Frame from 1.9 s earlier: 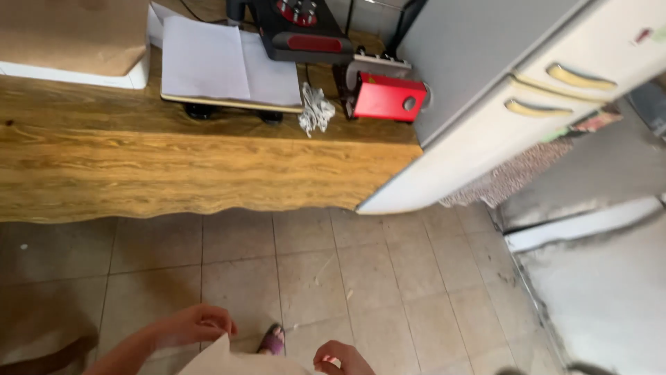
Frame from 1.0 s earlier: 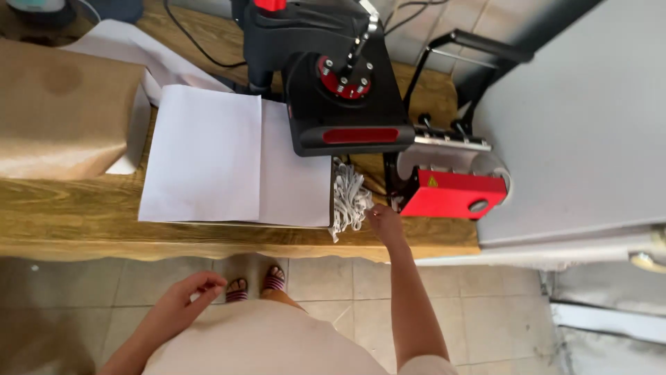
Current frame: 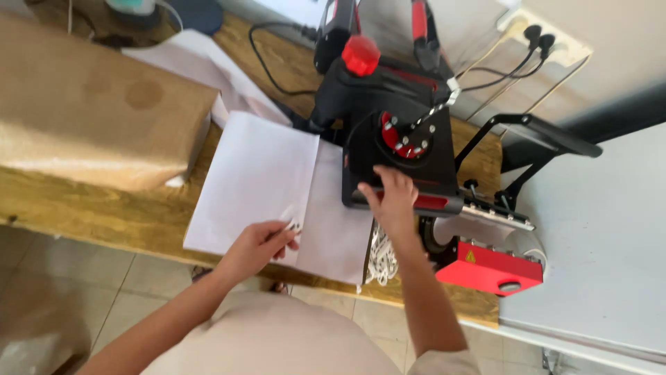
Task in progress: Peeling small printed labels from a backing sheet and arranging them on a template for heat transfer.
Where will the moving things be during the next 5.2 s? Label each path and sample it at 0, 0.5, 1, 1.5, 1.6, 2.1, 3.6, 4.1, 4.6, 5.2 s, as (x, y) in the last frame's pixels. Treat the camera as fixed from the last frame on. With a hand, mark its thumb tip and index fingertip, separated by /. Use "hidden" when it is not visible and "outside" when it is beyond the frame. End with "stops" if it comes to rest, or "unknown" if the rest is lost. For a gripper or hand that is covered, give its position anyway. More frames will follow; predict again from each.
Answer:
black and red heat press head: (401, 154) (401, 142) stops
white printed label strip: (292, 228) (282, 227) (283, 232) (270, 217) (265, 214) (255, 204) (254, 193) (244, 152) stops
left hand: (293, 236)/(298, 245) (280, 233)/(288, 235) (276, 240)/(288, 235) (239, 233)/(249, 233) (238, 227)/(242, 225) (230, 206)/(230, 204) (228, 204)/(229, 200) (225, 179)/(224, 168) (235, 189)/(240, 184) (238, 192)/(240, 185)
right hand: (361, 188)/(375, 172) (362, 170)/(376, 154) (337, 186)/(330, 162) (293, 212)/(288, 211) (287, 209)/(284, 206) (273, 205)/(271, 204) (280, 184)/(281, 182) (259, 128)/(259, 123) (256, 129)/(253, 116) (266, 124)/(259, 115)

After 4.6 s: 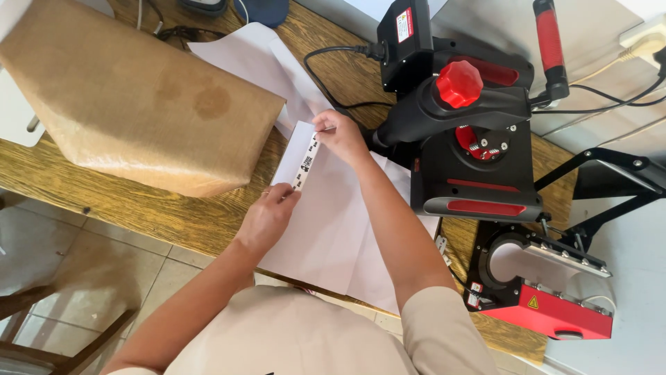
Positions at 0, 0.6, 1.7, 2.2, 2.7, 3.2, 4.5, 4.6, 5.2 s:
white printed label strip: hidden hidden hidden (437, 276) (345, 257) (282, 233) (286, 247) (288, 258) (290, 263)
left hand: (290, 201)/(295, 196) (293, 204)/(295, 197) (312, 262)/(319, 255) (394, 307)/(398, 250) (321, 286)/(325, 263) (269, 266)/(268, 259) (251, 246)/(255, 237) (253, 246)/(258, 237) (258, 248)/(263, 235)
right hand: (315, 136)/(314, 121) (327, 133)/(322, 124) (458, 263)/(460, 273) (439, 272)/(444, 266) (360, 227)/(375, 212) (294, 205)/(293, 196) (322, 248)/(317, 235) (322, 268)/(318, 257) (318, 273)/(324, 265)

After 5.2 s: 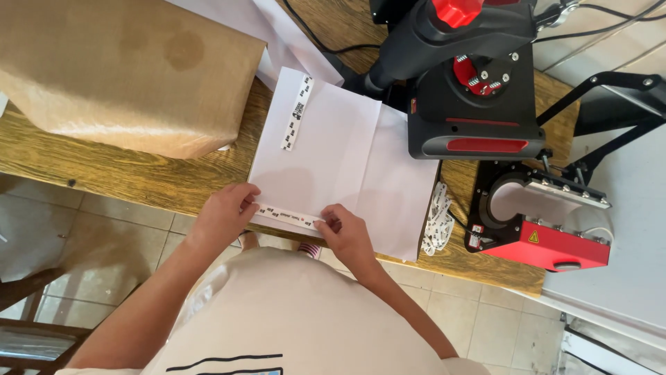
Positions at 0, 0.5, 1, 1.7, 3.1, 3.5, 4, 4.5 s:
white printed label strip: (298, 111) (298, 111) (299, 110) (315, 145) (294, 207) stops
white printed label strip: hidden hidden hidden hidden hidden hidden (460, 210) (422, 200)
left hand: (254, 206)/(257, 193) (253, 207)/(255, 197) (292, 147)/(279, 131) (286, 155)/(286, 147) (239, 184)/(234, 165) (261, 199)/(256, 186) (280, 207)/(279, 194) (402, 227)/(400, 166)
right hand: (317, 225)/(322, 217) (320, 219)/(323, 214) (314, 97)/(318, 84) (334, 144)/(335, 135) (440, 219)/(438, 214) (434, 203)/(440, 222) (469, 209)/(470, 201) (435, 204)/(440, 185)

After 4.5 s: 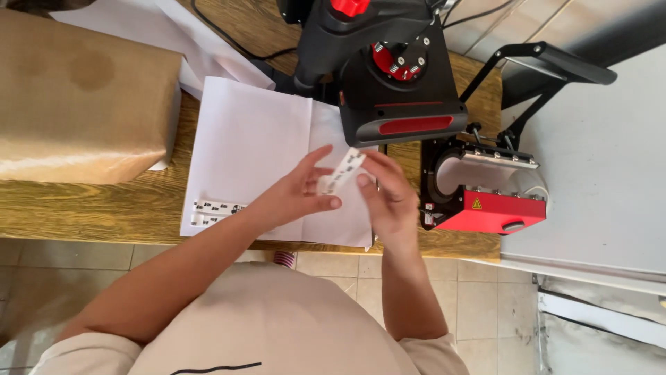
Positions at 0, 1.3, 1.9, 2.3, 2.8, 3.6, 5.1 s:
white printed label strip: (341, 172) (264, 174) (243, 176) (233, 188) stops
left hand: (337, 205)/(328, 149) (234, 170)/(241, 165) (210, 174)/(217, 166) (204, 188)/(207, 181) (203, 189)/(203, 185) (208, 198)/(205, 189) (279, 194)/(293, 191)
right hand: (361, 177)/(361, 157) (295, 192)/(297, 176) (288, 185)/(291, 177) (278, 195)/(278, 189) (277, 200)/(278, 195) (378, 192)/(381, 187) (343, 170)/(340, 165)

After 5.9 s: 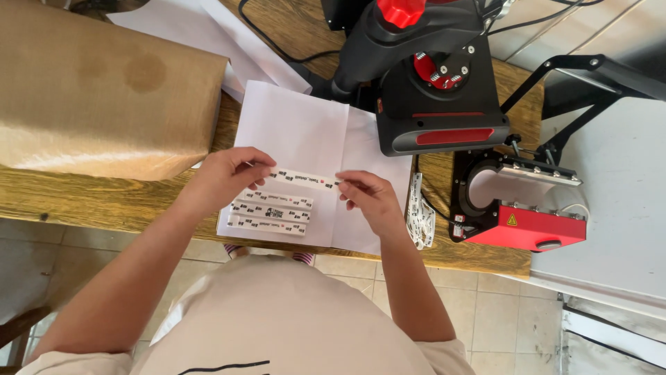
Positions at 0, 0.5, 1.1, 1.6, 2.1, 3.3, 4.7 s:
white printed label strip: (304, 178) (278, 181) (277, 185) stops
white printed label strip: hidden hidden hidden hidden hidden (377, 216) (276, 171)
left hand: (265, 174)/(271, 166) (243, 176)/(245, 165) (239, 179)/(242, 165) (235, 180)/(232, 160) (242, 203)/(240, 189) (343, 207)/(357, 219) (243, 168)/(243, 160)
right hand: (342, 186)/(340, 176) (315, 188)/(316, 181) (313, 192)/(316, 188) (376, 188)/(381, 184) (406, 201)/(414, 195) (392, 214)/(390, 202) (312, 178)/(321, 172)

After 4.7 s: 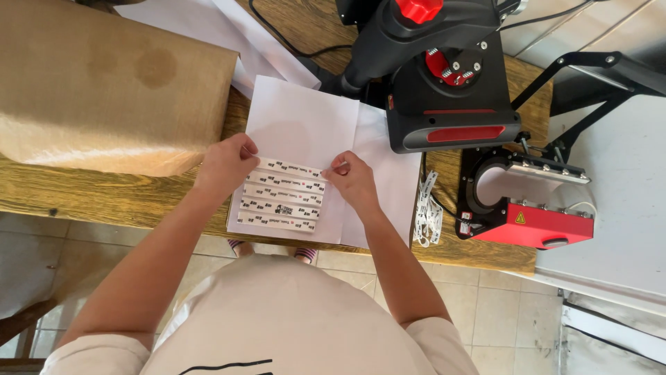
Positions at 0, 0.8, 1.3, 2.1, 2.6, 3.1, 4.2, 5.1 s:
white printed label strip: hidden hidden hidden (447, 218) (363, 199) (319, 162) (293, 159) (304, 161)
left hand: (254, 164)/(254, 156) (251, 161)/(251, 151) (237, 199)/(235, 196) (261, 191)/(265, 180) (319, 193)/(327, 197) (281, 158)/(281, 152) (259, 153)/(256, 138) (283, 215)/(279, 199)
right hand: (324, 175)/(332, 169) (348, 173)/(354, 167) (446, 201)/(445, 206) (440, 221)/(456, 195) (365, 196)/(372, 173) (354, 168)/(354, 161) (326, 164)/(330, 159) (432, 202)/(435, 196)

